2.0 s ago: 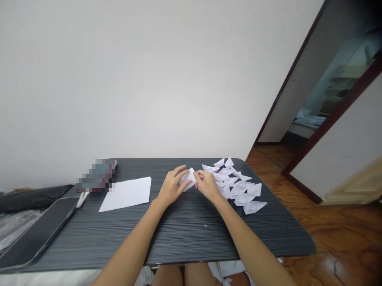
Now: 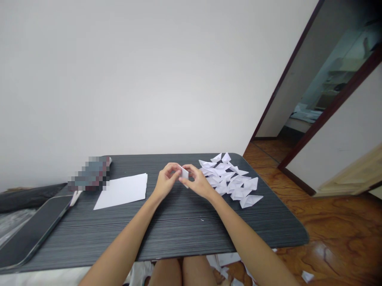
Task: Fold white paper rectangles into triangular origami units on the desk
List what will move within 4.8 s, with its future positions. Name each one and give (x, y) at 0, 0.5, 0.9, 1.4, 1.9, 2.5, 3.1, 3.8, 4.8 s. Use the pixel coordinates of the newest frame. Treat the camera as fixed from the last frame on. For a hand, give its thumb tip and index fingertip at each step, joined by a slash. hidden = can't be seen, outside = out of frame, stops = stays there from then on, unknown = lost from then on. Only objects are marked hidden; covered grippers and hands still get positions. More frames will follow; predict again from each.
folded white paper: (185, 175) (185, 177) (188, 174) (185, 179) (187, 175) (187, 175) (187, 180) stops
left hand: (182, 171)/(181, 171) (180, 170)/(178, 169) (180, 170)/(181, 173) (174, 173)/(175, 178) (178, 169)/(180, 177) (179, 169)/(181, 176) (180, 173)/(179, 178) stops
right hand: (181, 178)/(181, 170) (188, 172)/(183, 165) (188, 170)/(184, 168) (184, 175)/(179, 172) (188, 174)/(181, 173) (188, 174)/(182, 173) (187, 175)/(180, 176) (182, 184)/(180, 167) (183, 179)/(182, 179)

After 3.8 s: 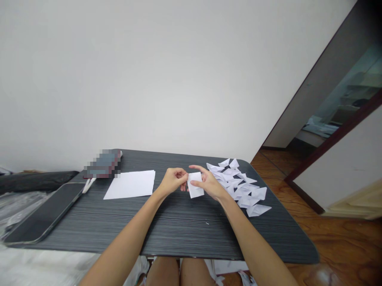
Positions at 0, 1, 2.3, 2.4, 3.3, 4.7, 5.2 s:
folded white paper: (195, 184) (195, 182) (195, 170) (196, 172) (198, 173) (193, 174) (194, 171)
left hand: (189, 176)/(188, 180) (190, 173)/(188, 180) (191, 177)/(193, 175) (192, 177)/(193, 173) (193, 175)/(193, 174) (188, 170)/(189, 165) (181, 164)/(183, 160)
right hand: (191, 184)/(190, 167) (192, 179)/(190, 179) (195, 175)/(195, 176) (195, 174)/(195, 177) (197, 173)/(199, 166) (193, 179)/(192, 169) (194, 174)/(198, 160)

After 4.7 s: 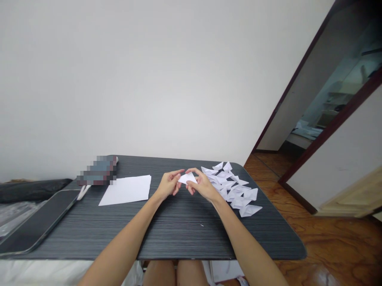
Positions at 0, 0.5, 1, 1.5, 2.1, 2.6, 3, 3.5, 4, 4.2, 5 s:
folded white paper: (188, 178) (189, 175) (183, 175) (184, 181) (182, 195) stops
left hand: (183, 174)/(184, 170) (176, 169)/(178, 165) (181, 174)/(182, 175) (182, 176)/(180, 177) (181, 200)/(182, 191) (183, 199)/(185, 194) unknown
right hand: (188, 183)/(187, 173) (189, 178)/(192, 164) (190, 178)/(185, 171) (192, 173)/(190, 171) (182, 189)/(180, 190) (184, 202)/(179, 193) (184, 195)/(181, 196) (186, 193)/(183, 196) (187, 192)/(187, 191) (189, 193)/(186, 191) (191, 192)/(188, 195)

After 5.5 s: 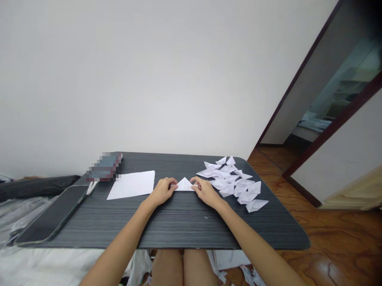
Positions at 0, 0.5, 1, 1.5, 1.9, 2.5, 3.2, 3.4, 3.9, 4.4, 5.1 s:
folded white paper: (184, 185) (186, 186) (182, 186) (182, 183) (180, 174) (188, 173) (186, 171) (184, 171) (191, 165) (190, 162) (190, 166)
left hand: (177, 186)/(179, 186) (176, 189)/(186, 190) (174, 195)/(177, 199) (181, 186)/(178, 188) (180, 176)/(178, 183) (186, 171)/(188, 169) (184, 168)/(187, 164) (181, 169)/(185, 164) (186, 170)/(191, 161) (180, 165)/(181, 163) (182, 166)/(184, 166)
right hand: (193, 187)/(190, 183) (193, 186)/(189, 186) (196, 195)/(192, 186) (192, 176)/(190, 182) (184, 175)/(185, 183) (190, 169)/(185, 172) (189, 169)/(185, 162) (188, 171)/(185, 166) (192, 167)/(189, 165) (201, 161)/(197, 160) (201, 162)/(195, 162)

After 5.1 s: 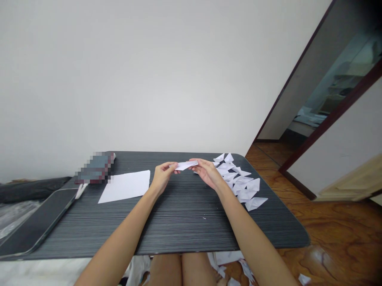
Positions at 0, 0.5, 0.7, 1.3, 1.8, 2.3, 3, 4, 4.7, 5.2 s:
right hand: (197, 161)/(191, 161) (194, 165)/(192, 165) (195, 164)/(193, 165) (194, 170)/(193, 166) (196, 164)/(198, 162) (196, 163)/(197, 164) (195, 169)/(195, 167) (197, 163)/(197, 167) (195, 165)/(194, 165) (194, 164)/(195, 161)

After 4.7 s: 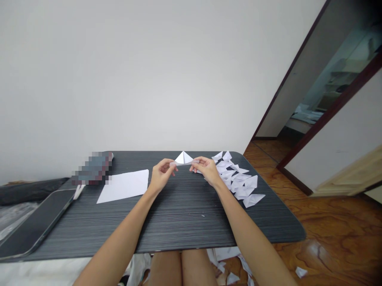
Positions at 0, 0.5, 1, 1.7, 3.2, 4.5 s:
folded white paper: (184, 159) (184, 161) (184, 161) (186, 175) (183, 174) (184, 170)
left hand: (177, 166)/(178, 164) (178, 165)/(178, 159) (177, 164)/(177, 166) (176, 175)/(176, 174) (184, 177)/(185, 169) (185, 175)/(180, 172)
right hand: (193, 164)/(192, 164) (192, 163)/(193, 160) (194, 161)/(196, 160) (195, 172)/(194, 173) (183, 172)/(183, 162) (185, 167)/(183, 168)

